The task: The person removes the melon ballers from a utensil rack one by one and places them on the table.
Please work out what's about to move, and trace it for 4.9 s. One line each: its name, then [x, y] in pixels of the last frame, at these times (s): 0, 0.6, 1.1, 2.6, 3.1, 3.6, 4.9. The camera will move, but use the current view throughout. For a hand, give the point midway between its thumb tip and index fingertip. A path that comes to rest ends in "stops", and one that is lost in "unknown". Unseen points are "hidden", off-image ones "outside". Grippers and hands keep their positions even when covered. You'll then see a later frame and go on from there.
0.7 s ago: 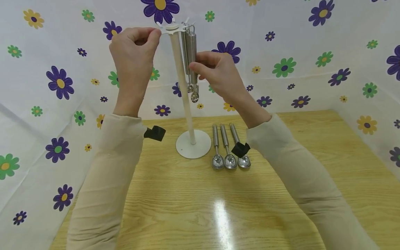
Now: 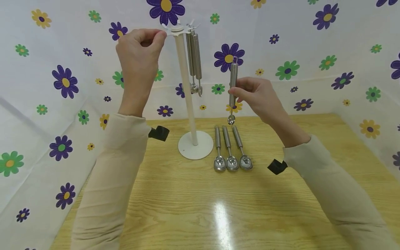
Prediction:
small steel melon baller: [233, 91] [253, 110] [257, 127] [256, 144] [255, 143] [255, 146] [254, 147]
right hand: [230, 91] [250, 109] [254, 124] [253, 137] [253, 138] stops

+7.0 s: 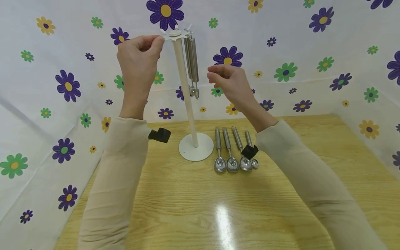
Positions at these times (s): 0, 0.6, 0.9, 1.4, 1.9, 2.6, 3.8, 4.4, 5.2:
small steel melon baller: [196, 68] [195, 68] [193, 69] [198, 71] [209, 62] [239, 96] [267, 138] [265, 144] [264, 145]
right hand: [209, 75] [197, 64] [195, 63] [194, 65] [206, 60] [236, 93] [262, 131] [260, 135] [259, 136]

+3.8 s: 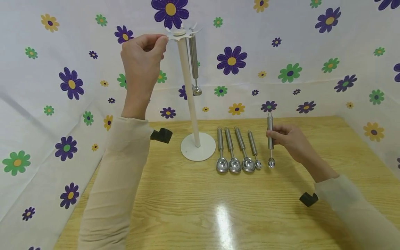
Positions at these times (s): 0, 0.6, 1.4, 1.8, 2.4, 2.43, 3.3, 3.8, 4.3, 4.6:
small steel melon baller: [271, 140] [268, 145] [267, 146] [266, 147] [265, 148] stops
left hand: [168, 40] [168, 40] [167, 40] [167, 40] [168, 40] [168, 40] [168, 40] [170, 38] [169, 35] [163, 28]
right hand: [266, 132] [263, 135] [262, 137] [261, 138] [259, 139] [259, 140] [259, 142] [260, 135] [252, 123] [245, 115]

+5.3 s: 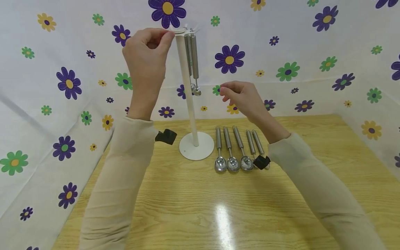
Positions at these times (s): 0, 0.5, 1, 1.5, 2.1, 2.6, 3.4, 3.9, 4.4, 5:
steel melon baller: [196, 65] [196, 65] [196, 65] [197, 70] [209, 64] [229, 80] [260, 109] [270, 120] [277, 131] [278, 138]
left hand: [173, 36] [167, 37] stops
right hand: [221, 91] [211, 78] [204, 67] [197, 68] [208, 66] [228, 80] [257, 107] [267, 117] [273, 128] [274, 135]

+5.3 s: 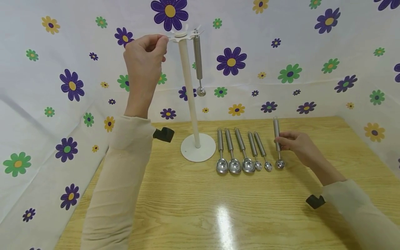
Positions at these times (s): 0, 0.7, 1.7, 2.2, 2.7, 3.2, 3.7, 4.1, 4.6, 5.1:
steel melon baller: [277, 142] [276, 145] [274, 148] [273, 150] stops
right hand: [274, 138] [272, 140] [270, 143] [269, 144] [270, 142] [264, 130] [238, 109] [220, 89] [209, 69] [201, 63]

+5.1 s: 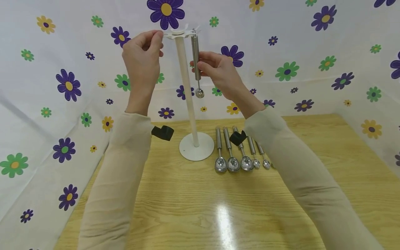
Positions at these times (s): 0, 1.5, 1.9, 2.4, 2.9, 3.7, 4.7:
steel melon baller: [197, 65] [267, 110] [281, 122] [295, 130] [292, 137] [287, 143] [284, 146]
right hand: [197, 62] [263, 107] [277, 117] [290, 126] [287, 133] [282, 137] [279, 139]

